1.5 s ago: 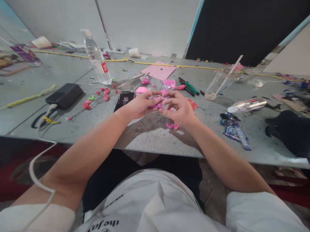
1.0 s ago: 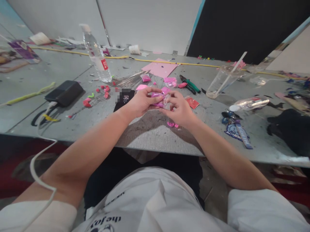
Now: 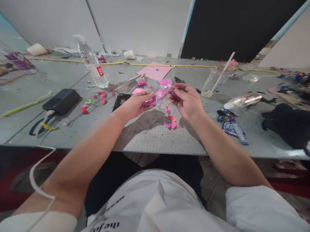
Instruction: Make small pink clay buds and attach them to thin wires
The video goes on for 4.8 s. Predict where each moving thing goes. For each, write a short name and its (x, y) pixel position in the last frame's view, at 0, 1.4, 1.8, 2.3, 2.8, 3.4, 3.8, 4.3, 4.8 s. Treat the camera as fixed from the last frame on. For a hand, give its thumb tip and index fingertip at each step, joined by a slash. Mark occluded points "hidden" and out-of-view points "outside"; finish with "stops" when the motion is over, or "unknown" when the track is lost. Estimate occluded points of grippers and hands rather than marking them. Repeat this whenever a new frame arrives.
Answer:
small bag of magenta clay: (152, 100) (148, 101) (147, 103) (147, 108) (149, 112) (149, 112) (148, 116) stops
small bag of light pink clay: (139, 92) (139, 92) (139, 92) (139, 92) (139, 92) (139, 92) (141, 92) (144, 92) (153, 107)
small lump of pink clay: (172, 93) hidden hidden (171, 98) (164, 104) (169, 99) (173, 100) hidden hidden
left hand: (154, 93)/(154, 96) (153, 94)/(153, 96) (155, 95)/(153, 98) (157, 103)/(154, 106) (154, 111)/(150, 112) (156, 120)/(153, 113) (145, 99)/(147, 94) (144, 94)/(143, 95) (155, 100)/(158, 102)
right hand: (171, 89)/(175, 88) (161, 104)/(157, 100) (160, 107)/(156, 104) (168, 103)/(162, 97) (158, 104)/(162, 104) (165, 92)/(167, 96) (171, 98)/(170, 97) (164, 94)/(167, 96) (157, 106)/(157, 105)

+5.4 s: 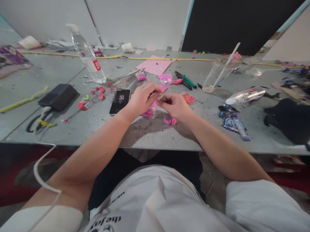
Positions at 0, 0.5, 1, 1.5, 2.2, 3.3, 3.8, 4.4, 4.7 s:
small bag of light pink clay: (155, 103) (156, 97) (158, 91) (154, 96) (150, 92) (133, 99) (133, 99) hidden hidden
small lump of pink clay: hidden hidden hidden hidden hidden (166, 98) (164, 96) (163, 94) (159, 93)
left hand: (160, 93)/(160, 95) (160, 95)/(154, 102) (162, 101)/(153, 99) (163, 106)/(156, 96) (156, 99)/(149, 95) (166, 104)/(164, 95) (162, 96)/(161, 92) (164, 96)/(160, 93) (161, 93)/(160, 92)
right hand: (157, 102)/(162, 107) (156, 101)/(166, 105) (162, 93)/(165, 97) (161, 97)/(162, 99) (182, 75)/(182, 78) (169, 99)/(163, 96) (166, 102)/(164, 94) (163, 98)/(160, 91) (160, 97)/(160, 95)

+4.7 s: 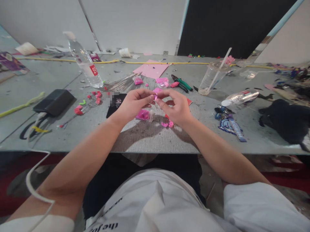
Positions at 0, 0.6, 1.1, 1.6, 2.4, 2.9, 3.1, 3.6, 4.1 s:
left hand: (156, 97)/(156, 96) (160, 100)/(158, 101) (158, 99)/(155, 101) (159, 102)/(158, 96) (158, 98)/(154, 96) (157, 97)/(156, 95) (157, 97)/(155, 95) (159, 99)/(159, 98) (158, 98)/(155, 103)

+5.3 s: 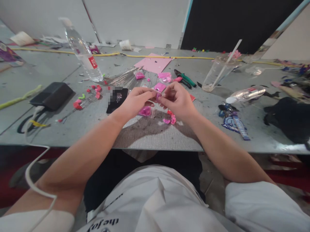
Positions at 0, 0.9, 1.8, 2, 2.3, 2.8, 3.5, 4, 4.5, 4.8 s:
small bag of magenta clay: (146, 111) (146, 111) (146, 111) (146, 111) (146, 111) (146, 111) (146, 111) (154, 108) stops
small lump of pink clay: (158, 96) (159, 94) (161, 94) (158, 93) (160, 94) (163, 98) (168, 92) (168, 96) (173, 97) (173, 98)
left hand: (160, 94)/(160, 98) (160, 94)/(156, 94) (163, 95)/(160, 100) (160, 94)/(159, 91) (161, 97)/(159, 94) (163, 98)/(162, 98) (159, 99)/(164, 90) (159, 100)/(157, 101) (160, 98)/(155, 99) (161, 98)/(155, 100)
right hand: (156, 98)/(166, 96) (157, 99)/(156, 97) (157, 95)/(163, 93) (157, 95)/(159, 97) (160, 93)/(161, 98) (159, 91)/(162, 98) (170, 94)/(169, 89) (168, 90)/(169, 88) (162, 96)/(164, 101) (162, 100)/(164, 102)

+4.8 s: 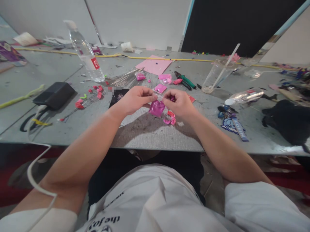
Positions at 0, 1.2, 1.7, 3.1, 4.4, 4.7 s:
small bag of magenta clay: (156, 108) (153, 117) stops
small bag of light pink clay: hidden (145, 95) (152, 87) (154, 94) (133, 99) hidden
small lump of pink clay: (172, 99) hidden hidden hidden (163, 98) (162, 90)
left hand: (161, 98)/(155, 101) (155, 98)/(152, 95) (152, 95)/(155, 82) (161, 100)/(160, 91) (165, 101)/(163, 98) (160, 91)/(159, 92)
right hand: (162, 101)/(165, 103) (164, 91)/(168, 96) (167, 89)/(168, 92) (158, 98)/(159, 99) (184, 73)/(163, 92) (162, 88)/(165, 93)

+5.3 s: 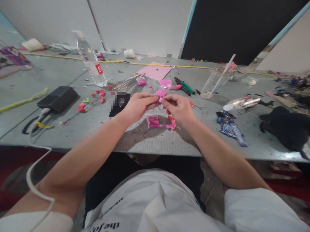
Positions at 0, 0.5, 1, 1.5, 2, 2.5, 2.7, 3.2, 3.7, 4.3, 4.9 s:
left hand: (160, 98)/(160, 100) (162, 101)/(161, 102) (161, 100)/(159, 97) (163, 102)/(162, 100) (163, 104)/(162, 99) (164, 102)/(161, 102) (164, 102)/(162, 100) (164, 104)/(164, 101) (166, 104)/(165, 96) (163, 100)/(160, 101) (163, 102)/(163, 98)

